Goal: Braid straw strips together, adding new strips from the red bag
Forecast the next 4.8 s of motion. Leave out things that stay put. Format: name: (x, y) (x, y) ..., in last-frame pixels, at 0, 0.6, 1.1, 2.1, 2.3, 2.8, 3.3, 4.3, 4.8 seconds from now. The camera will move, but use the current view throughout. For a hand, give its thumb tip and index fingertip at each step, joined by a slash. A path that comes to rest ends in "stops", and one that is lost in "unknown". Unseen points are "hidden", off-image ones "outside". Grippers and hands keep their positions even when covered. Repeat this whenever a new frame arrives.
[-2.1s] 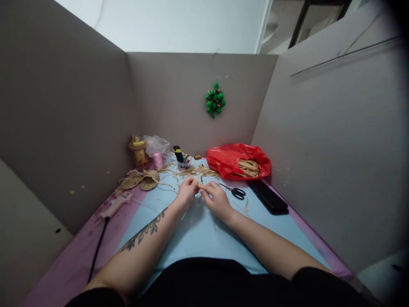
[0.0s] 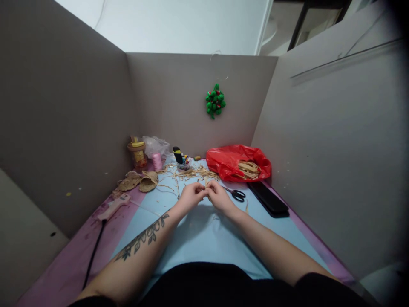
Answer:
thin braid of straw strips: (207, 189) (207, 192) (203, 189) (201, 188) (202, 187) (185, 181) (200, 189) (205, 193) (205, 190)
left hand: (207, 192)/(206, 194) (207, 187)/(203, 192) (201, 187)/(199, 191) (201, 185)/(199, 190) (202, 188)/(200, 192) (185, 174)/(185, 179) (200, 190)/(199, 194) (206, 198)/(208, 201) (203, 193)/(205, 193)
right hand: (207, 190)/(209, 191) (205, 188)/(209, 190) (205, 188)/(209, 192) (202, 191)/(204, 190) (201, 190)/(204, 193) (209, 176)/(207, 180) (201, 192)/(199, 194) (205, 189)/(207, 193) (204, 190)/(206, 194)

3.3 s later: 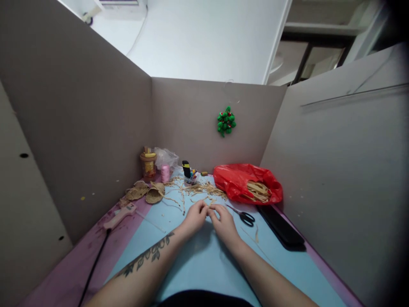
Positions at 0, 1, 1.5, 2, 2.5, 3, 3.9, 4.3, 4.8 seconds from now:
left hand: (208, 208)/(207, 212) (214, 217)/(216, 221) (211, 211)/(213, 212) (213, 211)/(210, 214) (207, 207)/(206, 211) (208, 206)/(206, 209) (209, 213)/(208, 215) (209, 208)/(205, 211) (212, 207)/(209, 210)
right hand: (209, 211)/(207, 211) (214, 207)/(215, 212) (213, 209)/(214, 212) (213, 209)/(214, 212) (212, 209)/(215, 216) (212, 208)/(211, 214) (213, 215)/(212, 221) (208, 218)/(203, 217) (214, 211)/(211, 210)

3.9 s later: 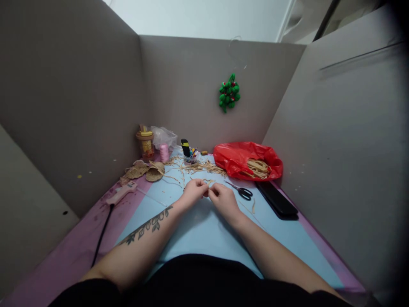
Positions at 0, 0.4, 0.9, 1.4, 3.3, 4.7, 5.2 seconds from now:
right hand: (211, 190)/(210, 195) (207, 192)/(202, 192) (212, 187)/(210, 186) (211, 186)/(213, 191) (211, 187)/(215, 189) (206, 190)/(202, 190) (208, 188)/(210, 187)

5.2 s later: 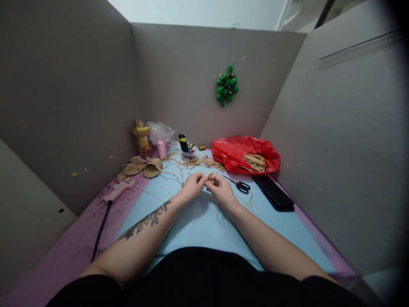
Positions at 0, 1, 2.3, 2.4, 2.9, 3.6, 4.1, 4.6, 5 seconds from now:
thin braid of straw strips: (207, 178) (210, 183) (208, 180) (209, 179) (206, 182) (202, 185) (206, 179) (208, 183) (211, 184)
left hand: (206, 179)/(205, 184) (210, 183)/(213, 187) (208, 184)/(206, 187) (209, 183)/(207, 187) (203, 179)/(202, 184) (202, 178)/(201, 183) (204, 181)/(203, 186) (206, 183)/(207, 184) (209, 186)/(210, 189)
right hand: (206, 183)/(207, 182) (213, 179)/(214, 182) (209, 183)/(211, 183) (209, 182)/(211, 182) (208, 182)/(209, 184) (205, 185)/(201, 188) (206, 182)/(209, 184) (210, 180)/(212, 184) (211, 181)/(213, 183)

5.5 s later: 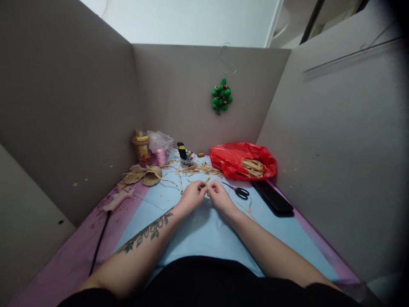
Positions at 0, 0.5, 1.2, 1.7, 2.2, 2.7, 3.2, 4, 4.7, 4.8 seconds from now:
right hand: (208, 188)/(210, 190) (208, 189)/(210, 191) (207, 186)/(210, 189) (207, 187)/(208, 188) (207, 187)/(210, 192) (206, 192)/(205, 196) (202, 195)/(201, 195) (207, 187)/(206, 187) stops

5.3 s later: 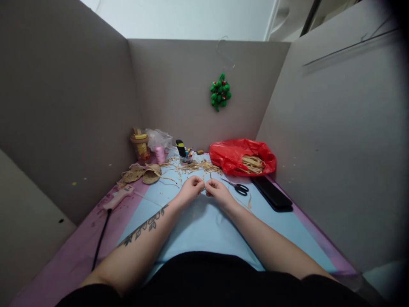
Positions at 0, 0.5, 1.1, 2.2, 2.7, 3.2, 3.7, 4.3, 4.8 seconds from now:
left hand: (206, 184)/(202, 185) (205, 185)/(204, 185) (209, 191)/(212, 194) (205, 185)/(203, 189) (199, 182)/(199, 185) (204, 185)/(200, 186) (206, 181)/(202, 185) (204, 184)/(204, 185) (208, 192)/(211, 194)
right hand: (204, 184)/(208, 189) (207, 182)/(209, 187) (209, 182)/(212, 185) (205, 182)/(208, 186) (209, 181)/(211, 183) (198, 196)/(196, 201) (205, 183)/(206, 183) (206, 182)/(209, 186) (210, 182)/(213, 186)

